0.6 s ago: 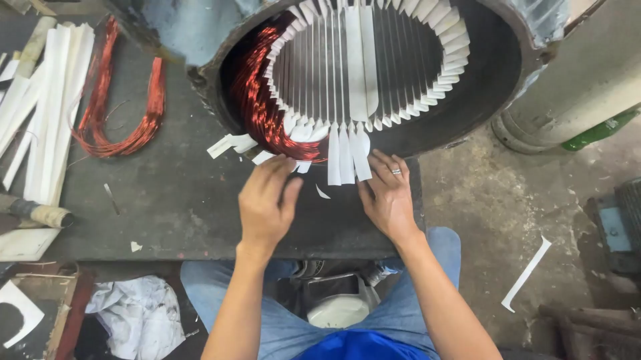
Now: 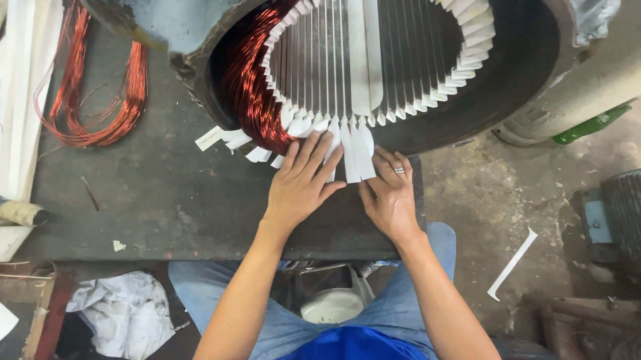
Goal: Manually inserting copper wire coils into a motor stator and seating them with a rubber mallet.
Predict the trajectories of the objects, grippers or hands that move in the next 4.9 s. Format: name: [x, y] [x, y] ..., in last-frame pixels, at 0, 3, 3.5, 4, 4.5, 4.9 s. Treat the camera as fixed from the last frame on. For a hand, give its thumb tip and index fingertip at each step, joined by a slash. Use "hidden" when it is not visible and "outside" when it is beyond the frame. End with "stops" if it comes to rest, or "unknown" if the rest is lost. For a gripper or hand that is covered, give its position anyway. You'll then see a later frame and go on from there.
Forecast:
left hand: [350, 184]/[343, 146] [336, 174]/[336, 151] stops

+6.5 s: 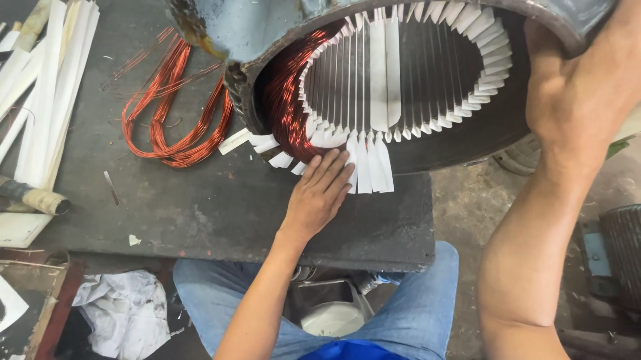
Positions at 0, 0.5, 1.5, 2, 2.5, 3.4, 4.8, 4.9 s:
left hand: [348, 182]/[353, 166] [347, 181]/[353, 165] [347, 184]/[355, 167] [346, 182]/[355, 166] [351, 178]/[359, 164] [393, 136]/[385, 101] [392, 144]/[386, 111] [393, 145]/[386, 109]
right hand: [535, 19]/outside [531, 21]/outside [551, 35]/outside unknown

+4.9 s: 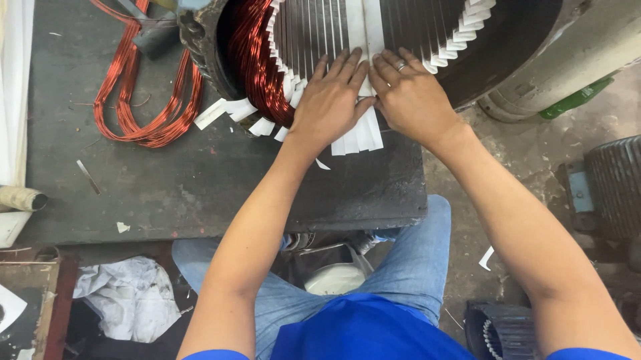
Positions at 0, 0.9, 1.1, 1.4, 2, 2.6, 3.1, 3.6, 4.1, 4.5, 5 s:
right hand: [376, 95]/[370, 67] [389, 95]/[370, 70] [384, 94]/[370, 71] stops

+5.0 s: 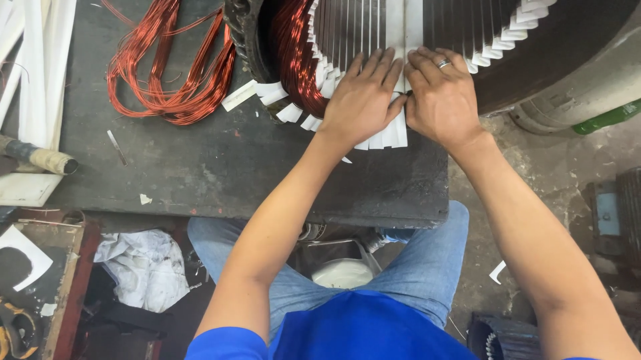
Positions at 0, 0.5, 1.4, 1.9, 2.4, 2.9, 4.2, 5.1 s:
left hand: [407, 99]/[399, 60] [382, 141]/[386, 97] [327, 110]/[333, 82] [328, 108]/[332, 82] [327, 105]/[328, 83] [324, 100]/[323, 88] [328, 99]/[326, 76] [323, 101]/[328, 77]
right hand: [416, 91]/[405, 66] [417, 92]/[406, 69] [418, 93]/[408, 72] [416, 94]/[409, 71] [418, 93]/[410, 73] [418, 92]/[410, 72] [417, 92]/[412, 73] [417, 92]/[418, 83]

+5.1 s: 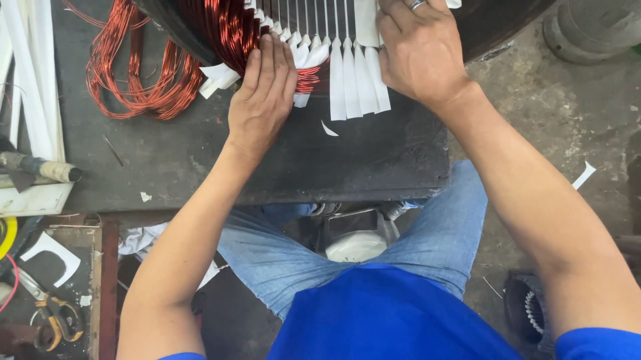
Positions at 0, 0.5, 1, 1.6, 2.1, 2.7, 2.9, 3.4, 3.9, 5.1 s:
left hand: [280, 72]/[282, 44] [281, 74]/[281, 43] [282, 73]/[280, 44] [282, 73]/[280, 44] [282, 72]/[280, 43] [282, 70]/[279, 42] [282, 70]/[278, 43] [284, 72]/[278, 48] [284, 89]/[290, 56] [291, 89]/[297, 63]
right hand: [389, 43]/[388, 31] [390, 40]/[378, 16] [389, 40]/[377, 18] [387, 43]/[378, 20] [388, 40]/[378, 20] [387, 40]/[380, 22] [388, 42]/[380, 23] [389, 40]/[381, 23] [385, 39]/[378, 19] [398, 112]/[395, 104]

